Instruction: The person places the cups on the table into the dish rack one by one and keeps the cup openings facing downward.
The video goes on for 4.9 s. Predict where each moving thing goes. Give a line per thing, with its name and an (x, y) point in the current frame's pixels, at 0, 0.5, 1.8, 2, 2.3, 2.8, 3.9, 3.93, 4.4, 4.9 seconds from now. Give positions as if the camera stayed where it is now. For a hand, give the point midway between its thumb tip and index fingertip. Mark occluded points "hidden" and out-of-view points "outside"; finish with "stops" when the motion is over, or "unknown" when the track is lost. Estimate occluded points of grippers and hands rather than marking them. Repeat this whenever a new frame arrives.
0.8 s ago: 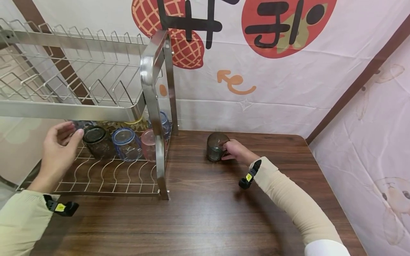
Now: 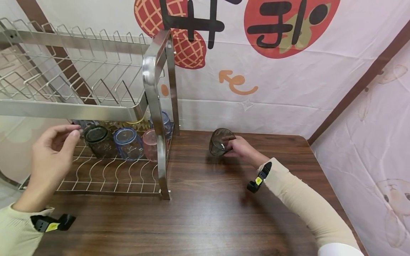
smoky gray transparent cup with handle: (221, 143) (222, 142) (224, 149) (221, 151) (215, 158) (194, 175) (178, 187) (178, 187) (172, 188) (149, 188)
left hand: (72, 130) (85, 140) (150, 169) (159, 170) (168, 168) (174, 162) (174, 173) (173, 173) (169, 174) (147, 171)
right hand: (216, 144) (217, 142) (221, 139) (218, 140) (215, 145) (199, 164) (179, 183) (179, 184) (185, 184) (183, 160)

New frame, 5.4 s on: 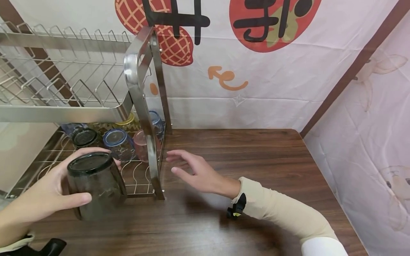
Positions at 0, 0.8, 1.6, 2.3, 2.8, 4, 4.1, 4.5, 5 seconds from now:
smoky gray transparent cup with handle: (97, 185) (61, 167) (44, 153) (44, 150) (53, 150) (60, 146) stops
left hand: (92, 170) (57, 154) (40, 140) (38, 138) (51, 144) (60, 141) (60, 140) (62, 142) (55, 141)
right hand: (161, 162) (146, 175) stops

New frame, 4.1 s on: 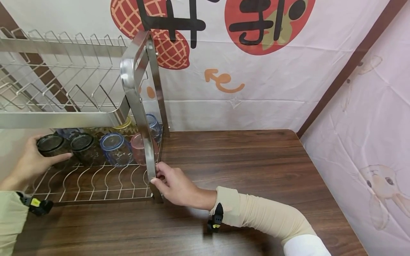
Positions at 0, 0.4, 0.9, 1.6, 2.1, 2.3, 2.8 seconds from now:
left hand: (56, 145) (58, 146) (51, 145) (44, 145) (31, 147) (33, 147) (57, 152)

